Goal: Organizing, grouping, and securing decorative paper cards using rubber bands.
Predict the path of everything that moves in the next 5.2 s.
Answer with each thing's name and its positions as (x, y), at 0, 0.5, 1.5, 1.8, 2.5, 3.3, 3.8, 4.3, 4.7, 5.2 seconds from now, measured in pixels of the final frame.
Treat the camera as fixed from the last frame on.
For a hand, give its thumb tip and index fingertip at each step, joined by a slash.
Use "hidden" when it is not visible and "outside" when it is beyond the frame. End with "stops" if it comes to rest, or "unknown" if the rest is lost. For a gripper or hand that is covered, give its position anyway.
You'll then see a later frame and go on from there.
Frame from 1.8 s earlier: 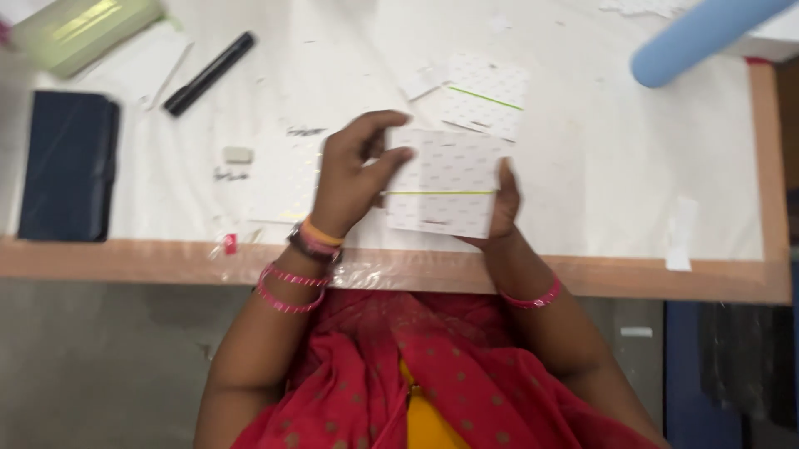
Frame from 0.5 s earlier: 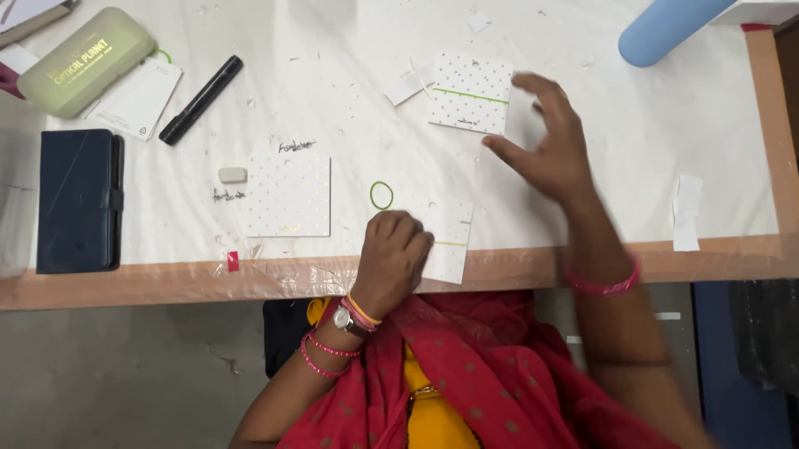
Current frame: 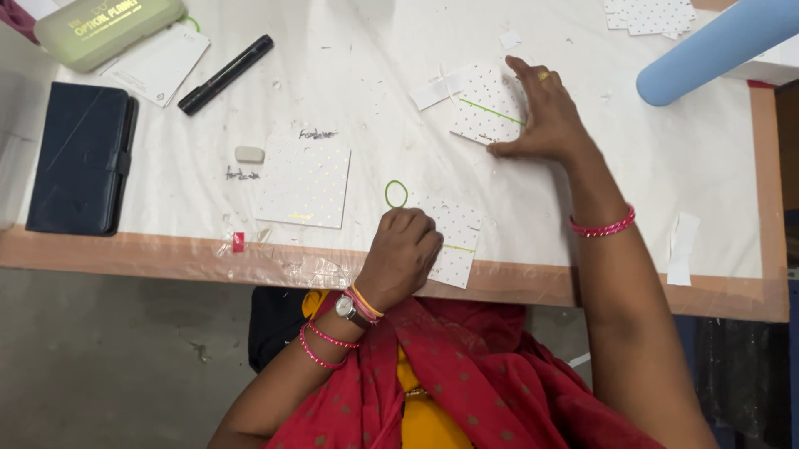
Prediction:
dotted card stack with green band: (489, 107) (560, 88) (518, 108) (515, 101) (497, 99) (578, 65) (568, 83) (501, 104) stops
yellow rubber band: (457, 248) (457, 248) (457, 248) (457, 248) (457, 248) (457, 248) (456, 248) (455, 242) (474, 194) (486, 183)
white dotted card: (448, 242) (448, 242) (448, 242) (448, 242) (448, 242) (448, 242) (448, 240) (445, 232) (462, 183) (468, 160)
left hand: (436, 248)/(437, 243) (436, 250)/(434, 246) (436, 244)/(433, 239) (435, 246)/(432, 240) (435, 245)/(430, 244) (437, 247)/(433, 243) (436, 247)/(432, 242) (434, 244)/(430, 239) (447, 196)/(444, 193) (468, 206)/(453, 205)
right hand: (496, 157)/(512, 63) (626, 101)/(526, 75) (584, 103)/(493, 96) (579, 113)/(493, 97) (559, 117)/(498, 90) (552, 105)/(605, 62) (541, 114)/(587, 86) (531, 109)/(569, 69) (515, 200)/(449, 159) (511, 138)/(436, 106)

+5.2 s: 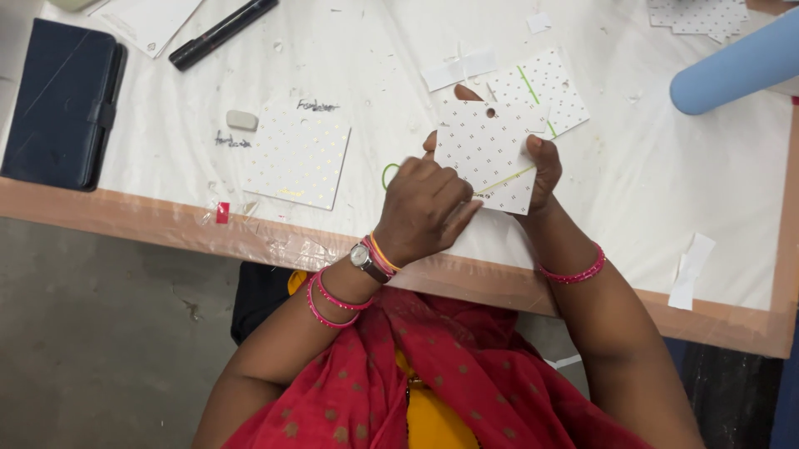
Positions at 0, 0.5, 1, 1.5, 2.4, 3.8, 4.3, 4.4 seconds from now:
yellow rubber band: (502, 182) (405, 121) (405, 132) (382, 127) (336, 117) hidden (386, 119) (394, 117)
white dotted card: (487, 155) (515, 140) (481, 130) (420, 118) (399, 128) (474, 145) (467, 151) (503, 153)
white dotted card: hidden hidden hidden (490, 138) (526, 125) hidden hidden (467, 228)
white gold-dotted card: hidden hidden hidden hidden hidden hidden (427, 95) (413, 126)
left hand: (479, 204)/(463, 201) (445, 161)/(421, 149) (439, 157)/(414, 115) (403, 133)/(397, 130) (362, 137)/(339, 105) (433, 153)/(421, 159) (416, 138)/(413, 130) (402, 125)/(412, 122)
right hand: (539, 139)/(461, 91) (565, 133)/(511, 62) (530, 130)/(500, 104) (528, 115)/(499, 113) (553, 101)/(546, 105) (506, 120)/(512, 133) (507, 131)/(507, 141) (533, 111)/(528, 122)

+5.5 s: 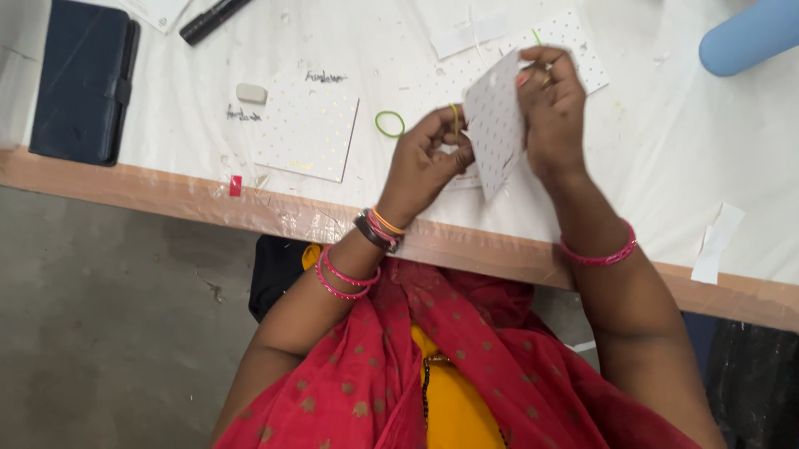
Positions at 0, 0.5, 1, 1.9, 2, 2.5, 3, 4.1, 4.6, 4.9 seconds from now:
yellow rubber band: (456, 118) (437, 117) (417, 116) (380, 119) (384, 120) (392, 105) (390, 109) hidden hidden (299, 123)
white dotted card: (496, 125) (466, 134) (455, 137) (417, 134) (417, 137) (492, 112) (448, 132) (357, 120) (354, 127) (352, 133)
white dotted card: hidden hidden hidden (501, 114) (494, 118) hidden hidden (546, 141) (528, 196) (528, 196)
white dotted card: (466, 172) (466, 172) (466, 172) (466, 172) (466, 172) (466, 172) (466, 172) (466, 172) (449, 142) (429, 134)
left hand: (472, 149)/(463, 108) (455, 166)/(461, 138) (457, 171)/(431, 102) (394, 141)/(395, 114) (403, 145)/(401, 114) (438, 160)/(417, 97) (450, 163)/(396, 91) (313, 119)/(322, 122) (304, 126)/(311, 126) (306, 129)/(312, 130)
right hand: (524, 73)/(524, 58) (491, 95)/(496, 78) (465, 194)/(466, 72) (578, 115)/(515, 92) (567, 118)/(508, 96) (563, 115)/(493, 91) (488, 166)/(450, 94) (532, 174)/(591, 73) (492, 189)/(497, 90) (491, 197)/(475, 93)

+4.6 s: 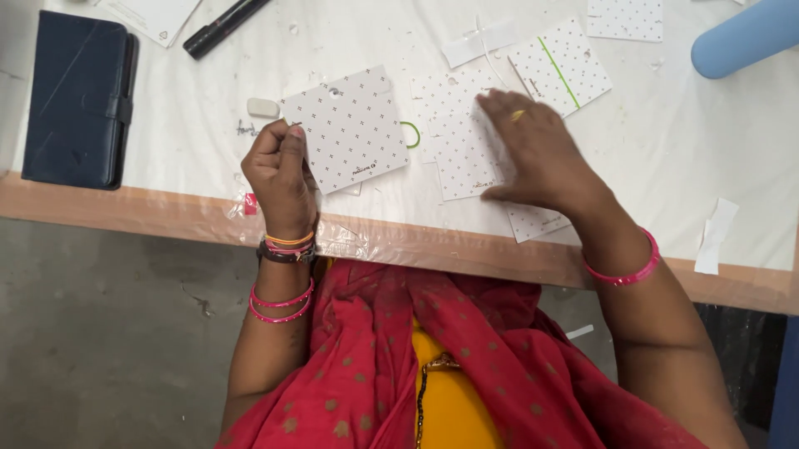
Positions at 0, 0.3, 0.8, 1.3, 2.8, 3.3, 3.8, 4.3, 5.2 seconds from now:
yellow rubber band: hidden (289, 124) hidden hidden (295, 122) (296, 124) (288, 124) (288, 122) (367, 113)
white dotted card: (347, 128) (345, 134) (346, 133) (347, 133) (352, 138) (351, 141) (345, 139) (343, 138) (422, 129)
white dotted card: (472, 156) (462, 149) (468, 148) (459, 152) (468, 149) (482, 97) (494, 120) (482, 146) (481, 142)
left hand: (295, 127)/(302, 128) (297, 131)/(303, 132) (298, 128)/(303, 133) (300, 127)/(305, 128) (306, 132)/(311, 132) (305, 133)/(309, 134) (300, 133)/(304, 131) (300, 131)/(304, 130) (377, 123)/(381, 119)
right hand: (487, 189)/(492, 89) (486, 196)/(471, 92) (483, 185)/(479, 72) (481, 185)/(450, 96) (481, 185)/(470, 100) (507, 66)/(504, 64) (528, 142)/(537, 149) (514, 173)/(518, 178) (524, 154)/(532, 160)

